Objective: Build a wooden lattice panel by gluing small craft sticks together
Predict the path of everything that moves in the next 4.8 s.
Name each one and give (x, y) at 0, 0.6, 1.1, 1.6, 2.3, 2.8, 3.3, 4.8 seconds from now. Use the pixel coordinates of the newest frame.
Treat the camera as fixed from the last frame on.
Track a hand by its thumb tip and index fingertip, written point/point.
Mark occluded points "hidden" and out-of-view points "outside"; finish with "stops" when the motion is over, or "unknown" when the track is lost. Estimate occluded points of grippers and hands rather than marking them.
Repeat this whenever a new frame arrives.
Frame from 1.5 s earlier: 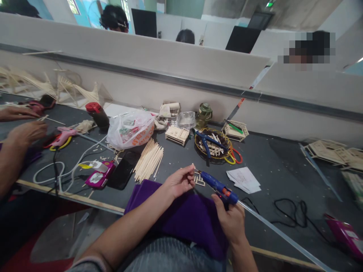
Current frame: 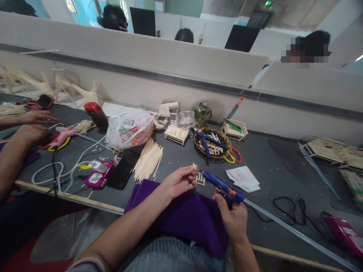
blue hot glue gun: (226, 190) (230, 191) (257, 188) stops
wooden lattice panel: (197, 178) (197, 178) (197, 178) (197, 178) (197, 178) (197, 178) (197, 178) (187, 173)
short wooden stick piece: (195, 166) (194, 166) (193, 166) (193, 169) (196, 175) (196, 176) (195, 179) hidden
left hand: (195, 167)/(195, 168) (194, 166)/(193, 168) (196, 168)/(193, 170) (192, 169)/(192, 171) (198, 173)/(196, 175) (199, 174)/(198, 175) (199, 178)/(196, 179) (183, 173)/(187, 166)
right hand: (217, 195)/(214, 195) (220, 196)/(217, 196) (246, 193)/(242, 194) (261, 193)/(262, 197) (202, 180)/(197, 175) (202, 181)/(196, 177) (203, 185)/(196, 182) (193, 175)/(194, 179)

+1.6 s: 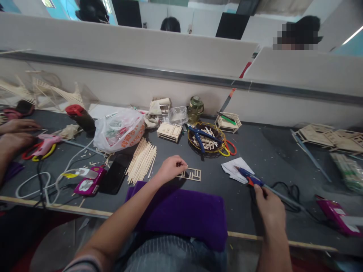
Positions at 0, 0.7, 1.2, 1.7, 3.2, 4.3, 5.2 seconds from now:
wooden lattice panel: (189, 174) (189, 174) (189, 174) (189, 174) (182, 172) stops
short wooden stick piece: (187, 167) (190, 173) (190, 174) (189, 177) hidden hidden hidden
left hand: (186, 167)/(186, 169) (191, 171)/(190, 173) (192, 172)/(192, 173) (192, 176)/(190, 177) (178, 172)/(181, 164) (175, 168)/(179, 163) (175, 168)/(179, 163)
right hand: (256, 184)/(257, 188) (196, 177)/(190, 173) (197, 179)/(190, 175) (197, 183)/(190, 181) (188, 172)/(190, 176) stops

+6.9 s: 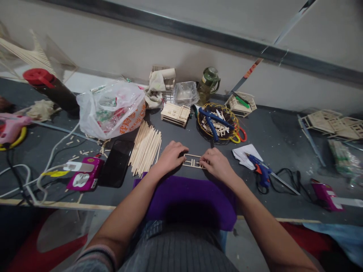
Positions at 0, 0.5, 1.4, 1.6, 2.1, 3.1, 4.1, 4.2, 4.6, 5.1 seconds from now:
wooden lattice panel: (192, 160) (192, 160) (196, 161) (198, 161) (201, 162) (201, 162) (195, 161) (196, 162) stops
left hand: (186, 158)/(189, 152) (186, 158)/(190, 152) (194, 161)/(197, 161) (196, 162)/(199, 162) (198, 162)/(198, 164) (201, 160)/(200, 159) (185, 162)/(192, 160) (185, 161)/(192, 159) (187, 161)/(193, 160) (193, 158)/(191, 162)
right hand: (201, 162)/(201, 164) (199, 162)/(200, 165) (199, 162)/(198, 165) (201, 162)/(197, 163) (208, 162)/(201, 159) (208, 161)/(207, 167) (205, 166)/(199, 164) (204, 167)/(198, 164) (210, 165)/(205, 162) (208, 166)/(206, 166)

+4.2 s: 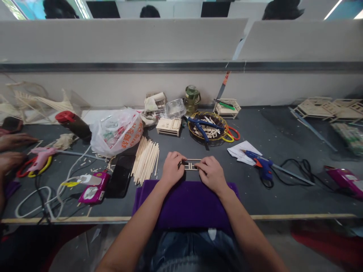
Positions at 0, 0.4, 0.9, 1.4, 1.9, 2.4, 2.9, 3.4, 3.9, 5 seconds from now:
left hand: (181, 164)/(187, 162) (182, 164)/(188, 162) (186, 159)/(186, 164) (184, 158)/(186, 161) (188, 160)/(188, 159) (194, 165)/(193, 170) (180, 153)/(181, 160) (183, 155)/(182, 159) (183, 155)/(182, 159) (186, 157)/(186, 160)
right hand: (199, 168)/(194, 166) (204, 164)/(199, 162) (202, 165)/(202, 166) (202, 162)/(203, 167) (212, 162)/(211, 164) (200, 172)/(196, 160) (205, 162)/(203, 159) (218, 152)/(216, 158) (204, 163)/(203, 164) (205, 162)/(206, 166)

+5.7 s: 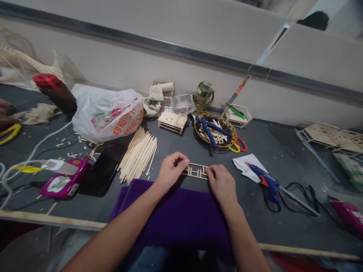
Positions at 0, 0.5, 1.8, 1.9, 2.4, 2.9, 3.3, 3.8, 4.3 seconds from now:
left hand: (190, 160)/(188, 164) (190, 161)/(188, 166) (209, 198)/(204, 198) (207, 201)/(203, 200) (200, 176)/(206, 169) (193, 165)/(194, 161) (201, 173)/(202, 171) (212, 205)/(209, 207) (196, 172)/(195, 176)
right hand: (208, 169)/(207, 172) (225, 170)/(224, 177) (209, 201)/(203, 200) (209, 204)/(202, 201) (231, 171)/(227, 174) (213, 168)/(211, 171) (232, 189)/(228, 195) (211, 201)/(200, 196) (259, 190)/(254, 180)

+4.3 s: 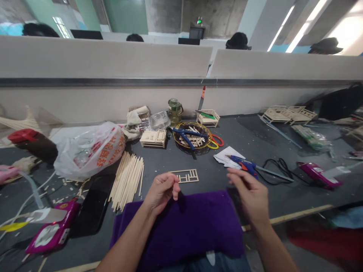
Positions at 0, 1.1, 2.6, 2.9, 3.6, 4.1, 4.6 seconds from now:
left hand: (176, 178)/(178, 182) (198, 205)/(197, 206) (169, 211)/(167, 204) (161, 206)/(162, 201) (171, 215)/(173, 210) (160, 197)/(160, 197) (177, 210)/(172, 199)
right hand: (232, 177)/(227, 170) (211, 157)/(215, 149) (192, 186)/(194, 191) (173, 176)/(174, 181) (177, 214)/(165, 211) (187, 199)/(184, 188) (185, 218)/(179, 210)

